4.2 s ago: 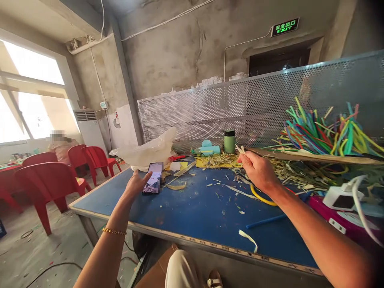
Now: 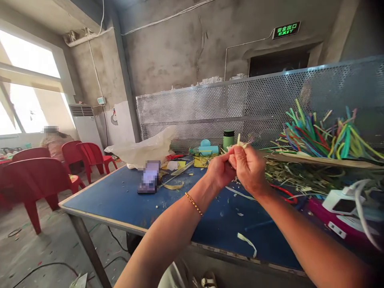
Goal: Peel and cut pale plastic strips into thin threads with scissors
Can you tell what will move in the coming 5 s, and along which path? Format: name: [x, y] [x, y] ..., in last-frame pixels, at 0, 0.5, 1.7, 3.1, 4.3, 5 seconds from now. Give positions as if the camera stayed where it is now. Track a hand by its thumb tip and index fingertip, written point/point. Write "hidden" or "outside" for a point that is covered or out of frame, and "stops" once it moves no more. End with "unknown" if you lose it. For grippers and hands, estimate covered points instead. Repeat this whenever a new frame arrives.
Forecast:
bundle of pale plastic strips: [238, 146] [222, 169] [213, 167] [225, 177] [224, 165] [226, 169]
left hand: [232, 152]/[233, 155] [226, 150]/[229, 151] [222, 156]/[223, 162] [240, 170]/[242, 176] [229, 173]/[229, 179] [231, 168]/[234, 175]
right hand: [233, 150]/[228, 156] [224, 176]/[217, 178] [231, 165]/[227, 162] [241, 157]/[242, 163] [248, 165]/[240, 165] [250, 154]/[252, 155]

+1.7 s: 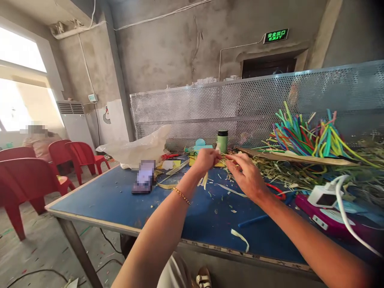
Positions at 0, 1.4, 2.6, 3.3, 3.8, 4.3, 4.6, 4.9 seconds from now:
bundle of pale plastic strips: [210, 166] [222, 175] [220, 164] [222, 167] [209, 160] [211, 160] stops
yellow-handled scissors: [253, 193] [253, 193] [253, 193] [253, 193] [255, 194] [265, 188] [265, 187] [254, 164]
red-handled scissors: [275, 190] hidden hidden hidden [262, 185] [267, 181] [269, 180] [271, 173]
left hand: [219, 154]/[219, 160] [236, 168]/[237, 174] [225, 171]/[225, 177] [227, 166]/[230, 173] [208, 159]/[213, 164] [211, 161]/[214, 167] [211, 161]/[214, 167] [210, 158]/[214, 163]
right hand: [227, 163]/[223, 160] [237, 155]/[237, 161] [244, 163]/[236, 163] [246, 153]/[247, 154] [254, 190]/[259, 187] [258, 188]/[262, 190] [257, 185]/[260, 179] [244, 160]/[250, 168]

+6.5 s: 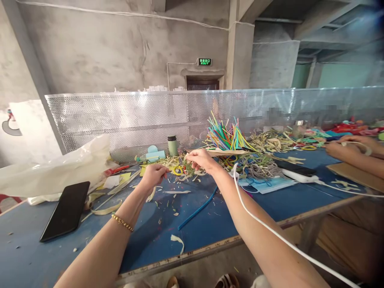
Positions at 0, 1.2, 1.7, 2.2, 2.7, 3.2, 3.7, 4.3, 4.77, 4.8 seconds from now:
bundle of pale plastic strips: [157, 179] [161, 175] [161, 174] [165, 174] [166, 172] [165, 174] [154, 174] [160, 172] [164, 174] [164, 174]
tangle of green string: [191, 169] [174, 190] [189, 189] [185, 193] [185, 193] [182, 192] [186, 194] stops
left hand: [167, 169]/[168, 174] [169, 165]/[167, 169] [171, 164]/[169, 167] [176, 164]/[174, 170] [175, 165]/[175, 167] [175, 164]/[175, 166] [164, 166]/[162, 167] [169, 166]/[168, 167] [172, 169]/[172, 174] [173, 169]/[172, 175]
right hand: [186, 158]/[186, 161] [187, 164]/[188, 164] [186, 150]/[185, 154] [172, 160]/[176, 168] [173, 157]/[175, 164] [173, 158]/[175, 164] [181, 164]/[179, 161] [176, 171]/[175, 172] stops

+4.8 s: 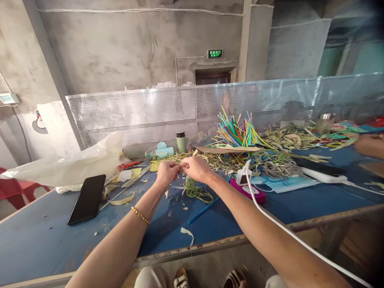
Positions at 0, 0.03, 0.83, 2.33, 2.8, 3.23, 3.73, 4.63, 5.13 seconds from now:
bundle of pale plastic strips: [174, 170] [174, 170] [173, 168] [177, 164] [172, 160] [171, 162] [177, 162] [179, 163] [172, 172]
tangle of green string: [196, 191] [196, 191] [196, 189] [208, 185] stops
left hand: [182, 166]/[182, 171] [182, 166]/[181, 171] [174, 169]/[176, 175] [179, 169]/[181, 172] [175, 157]/[176, 161] [170, 160]/[172, 164] [183, 159]/[183, 163] [179, 165]/[182, 169] [180, 161]/[179, 163]
right hand: [183, 168]/[182, 171] [183, 168]/[183, 170] [182, 167]/[181, 170] [183, 157]/[180, 160] [178, 167]/[179, 169] [177, 166]/[179, 171] [181, 164]/[184, 168] [187, 162]/[184, 160] [202, 153]/[200, 151]

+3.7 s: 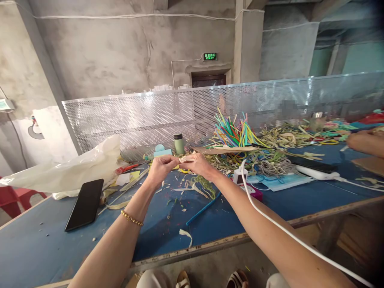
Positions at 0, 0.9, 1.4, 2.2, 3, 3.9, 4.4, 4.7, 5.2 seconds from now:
bundle of pale plastic strips: [174, 164] [176, 164] [169, 174] [168, 168] [181, 171] [172, 169] stops
left hand: [180, 161]/[180, 164] [177, 167]/[179, 170] [177, 162]/[176, 165] [172, 163]/[173, 164] [182, 176]/[185, 181] [178, 160]/[177, 162] stops
right hand: [179, 166]/[181, 169] [185, 163]/[182, 162] [199, 154]/[197, 152] [177, 167]/[178, 172] [181, 164]/[185, 167] [176, 161]/[179, 163] [182, 159]/[180, 158] [181, 162]/[177, 161] [178, 163]/[177, 165]

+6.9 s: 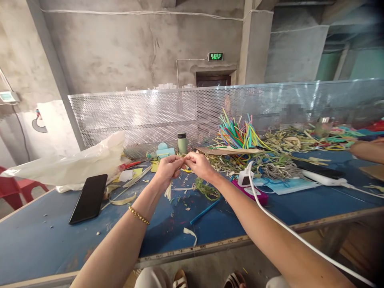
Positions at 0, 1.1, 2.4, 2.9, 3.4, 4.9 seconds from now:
left hand: [187, 159]/[184, 162] [180, 169]/[183, 174] [180, 167]/[181, 175] [180, 168]/[182, 171] [181, 169]/[183, 171] [177, 163]/[180, 164]
right hand: [183, 160]/[183, 163] [188, 165]/[184, 161] [186, 167]/[182, 169] [184, 166]/[182, 170] [185, 170]/[184, 171] [184, 167]/[182, 167]

